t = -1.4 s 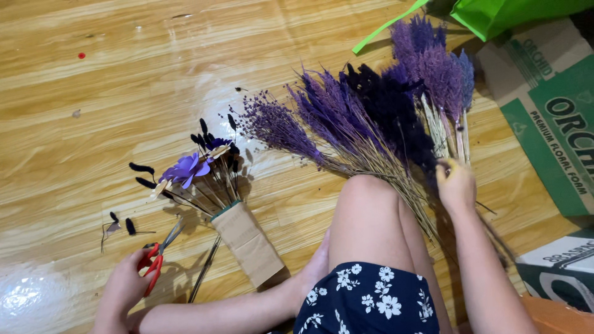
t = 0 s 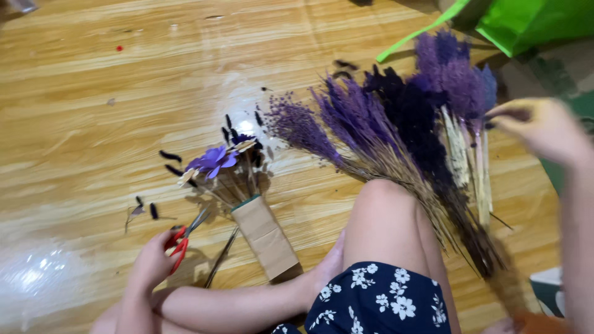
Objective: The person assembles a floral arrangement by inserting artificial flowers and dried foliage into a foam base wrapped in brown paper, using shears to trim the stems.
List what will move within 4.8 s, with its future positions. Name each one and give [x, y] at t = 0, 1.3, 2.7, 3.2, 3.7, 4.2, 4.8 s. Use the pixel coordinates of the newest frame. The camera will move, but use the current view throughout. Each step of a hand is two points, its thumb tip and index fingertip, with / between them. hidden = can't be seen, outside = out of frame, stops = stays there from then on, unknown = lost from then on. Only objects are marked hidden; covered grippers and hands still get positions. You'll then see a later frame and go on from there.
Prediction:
red-handled scissors: [183, 241] [213, 253] [209, 252] [206, 252] [207, 253] [201, 254] [197, 256]
long dark bunny-tail stem: [473, 115] [283, 193] [280, 193] [279, 193] [278, 195] [274, 206] [267, 210]
left hand: [187, 251]/[186, 241] [230, 251]/[239, 250] [225, 251]/[237, 249] [222, 252]/[235, 252] [227, 254]/[235, 257] [217, 250]/[227, 251] [214, 250]/[222, 251]
right hand: [494, 127]/[488, 123] [304, 194]/[297, 192] [303, 194]/[295, 191] [302, 195]/[294, 192] [300, 196]/[293, 193] [295, 207]/[286, 203] [289, 211]/[281, 207]

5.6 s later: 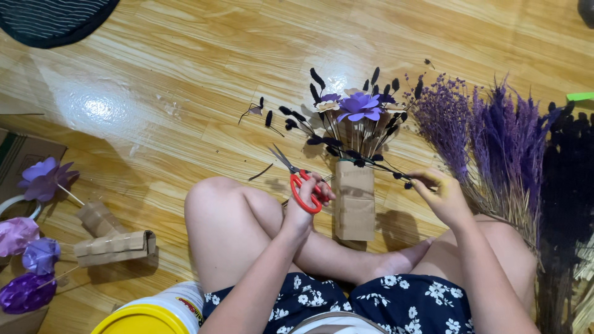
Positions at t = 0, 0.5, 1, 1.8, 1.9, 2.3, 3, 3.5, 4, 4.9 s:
red-handled scissors: [299, 178] [253, 151] [241, 144] [333, 207] [332, 206] [328, 202] [319, 194] [322, 192] [337, 202] [329, 199]
long dark bunny-tail stem: [390, 171] [387, 174] [395, 171] [355, 160] [354, 161] [348, 164] [369, 161] [375, 160] [365, 147] [333, 161]
left hand: [315, 183]/[320, 183] [281, 154]/[264, 147] [267, 152]/[252, 152] [349, 216]/[357, 226] [348, 214]/[356, 225] [343, 210]/[350, 220] [324, 208]/[317, 209] [322, 208]/[315, 200] [351, 212]/[352, 214] [346, 204]/[349, 212]
right hand: [415, 187]/[408, 179] [415, 187]/[405, 181] [420, 185]/[412, 177] [376, 178]/[371, 169] [373, 177]/[369, 169] [369, 180]/[364, 173] [396, 171]/[389, 168] [400, 167]/[396, 164] [384, 169]/[378, 160] [350, 179]/[345, 171]

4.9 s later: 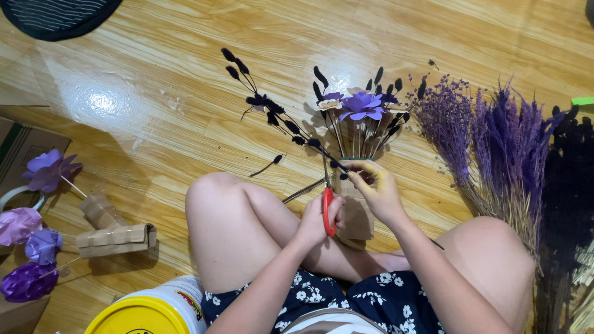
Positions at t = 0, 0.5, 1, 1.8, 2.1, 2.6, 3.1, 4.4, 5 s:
red-handled scissors: [328, 198] [324, 195] [322, 194] [320, 192] [316, 186] [265, 174] [275, 172] stops
long dark bunny-tail stem: [332, 160] [328, 165] [329, 171] [336, 176] [367, 160] [391, 174] [368, 206] stops
short dark bunny-tail sprig: hidden hidden hidden [273, 130] [273, 130] [273, 130] [273, 130] [269, 27] [330, 37]
left hand: [344, 203]/[347, 211] [339, 202]/[338, 219] [336, 200]/[335, 206] [335, 205]/[336, 215] [329, 199]/[321, 195] [263, 193]/[264, 175] [283, 159]/[276, 158] [303, 105]/[299, 101] [315, 100]/[311, 91]
right hand: [349, 178]/[344, 170] [345, 182]/[339, 175] [343, 186]/[337, 179] [347, 187]/[342, 179] [377, 175]/[372, 164] [403, 181]/[393, 177] [374, 208]/[373, 200] [359, 183]/[381, 145] [360, 185]/[373, 160]

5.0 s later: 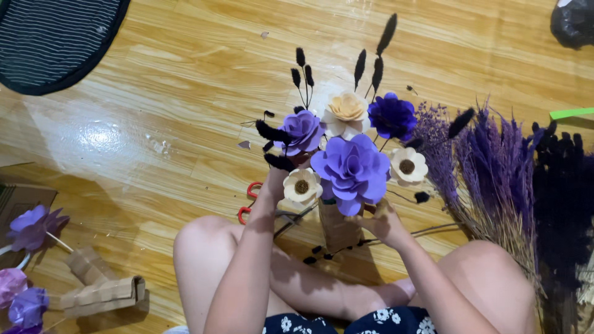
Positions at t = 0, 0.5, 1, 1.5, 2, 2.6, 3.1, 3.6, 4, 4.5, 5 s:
flower arrangement in paper-wrapped foam base: [345, 190] [345, 193] [346, 192] [347, 194] [350, 190] [365, 172] [386, 195] [385, 198] [383, 199] [381, 202] [378, 196]
short dark bunny-tail sprig: [304, 82] [299, 78] [312, 76] [322, 85] [327, 81] [370, 50] [407, 71] [407, 74] [405, 77] [394, 84] [382, 81]
left hand: [295, 143]/[290, 133] [285, 183]/[280, 171] [280, 193]/[276, 177] [304, 168]/[300, 146] [317, 168]/[316, 142] [363, 207]/[354, 179] [383, 230]/[374, 201] [382, 229]/[374, 203] [383, 232]/[375, 205] [380, 234]/[371, 209] [382, 230]/[372, 199]
right hand: [349, 221]/[359, 194] [344, 218]/[358, 194] [348, 217]/[368, 185] [349, 215]/[369, 186] [351, 215]/[372, 185] [399, 186]/[390, 172] [418, 175]/[415, 173] [416, 198]/[415, 194] [414, 216]/[415, 209] [399, 186]/[404, 178] [396, 185]/[404, 176]

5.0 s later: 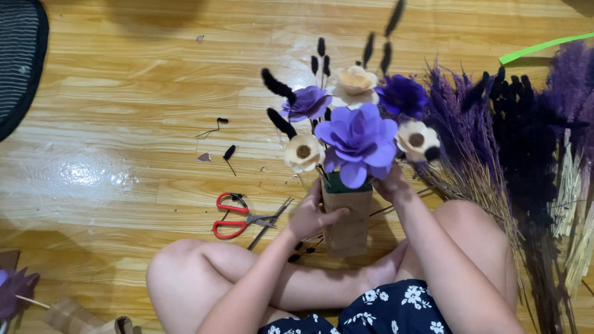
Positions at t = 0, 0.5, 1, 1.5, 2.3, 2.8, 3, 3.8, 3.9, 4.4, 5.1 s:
flower arrangement in paper-wrapped foam base: [348, 180] [287, 146] [276, 145] [314, 174] stops
long dark bunny-tail stem: [379, 212] [379, 212] [346, 230] [407, 146] [421, 135] outside hidden hidden hidden hidden hidden
left hand: [349, 217]/[336, 187] [294, 166]/[280, 162] [284, 160]/[269, 161] [325, 195]/[308, 195] [313, 198]/[295, 196] [303, 192]/[300, 203] [302, 196]/[291, 210] [248, 220]/[243, 208] [239, 218]/[231, 207] [240, 213]/[237, 215] [245, 205]/[240, 206]
right hand: [361, 166]/[368, 154] [350, 225]/[338, 213] [355, 232]/[351, 228] [401, 154]/[408, 148] [408, 150]/[414, 144] outside outside [500, 194]/[507, 178] [494, 190]/[509, 175] [457, 162]/[469, 151] [477, 151]/[480, 143]

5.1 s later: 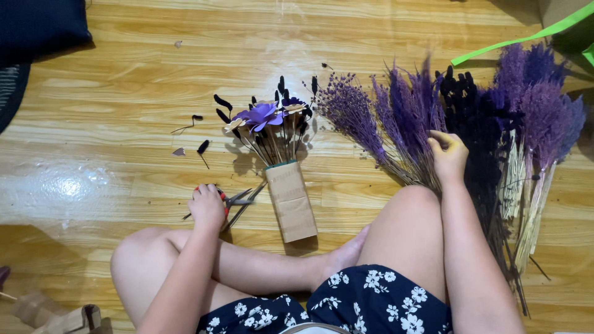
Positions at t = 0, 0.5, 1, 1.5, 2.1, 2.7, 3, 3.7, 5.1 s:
red-handled scissors: [224, 203] [229, 202] [215, 184] [194, 197] [197, 197] [198, 197] [202, 196] [202, 196] [223, 202]
purple feathery grass stem: [429, 116] [427, 127] [390, 52] [232, 183] [241, 183] [249, 180] [251, 181] [252, 181] [308, 145]
left hand: [216, 196]/[212, 197] [216, 196]/[216, 198] [228, 201]/[220, 193] [215, 198]/[213, 198] [214, 202]/[216, 211] [213, 200]/[214, 213] [216, 202]/[215, 212] [215, 200]/[217, 213] [229, 204]/[218, 197]
right hand: [428, 139]/[429, 131] [424, 143]/[428, 135] [384, 101]/[383, 97] [273, 203]/[270, 201] [285, 203]/[280, 199] [291, 197]/[285, 194] [289, 197]/[284, 193] [293, 197]/[287, 194] [281, 174]/[282, 172]

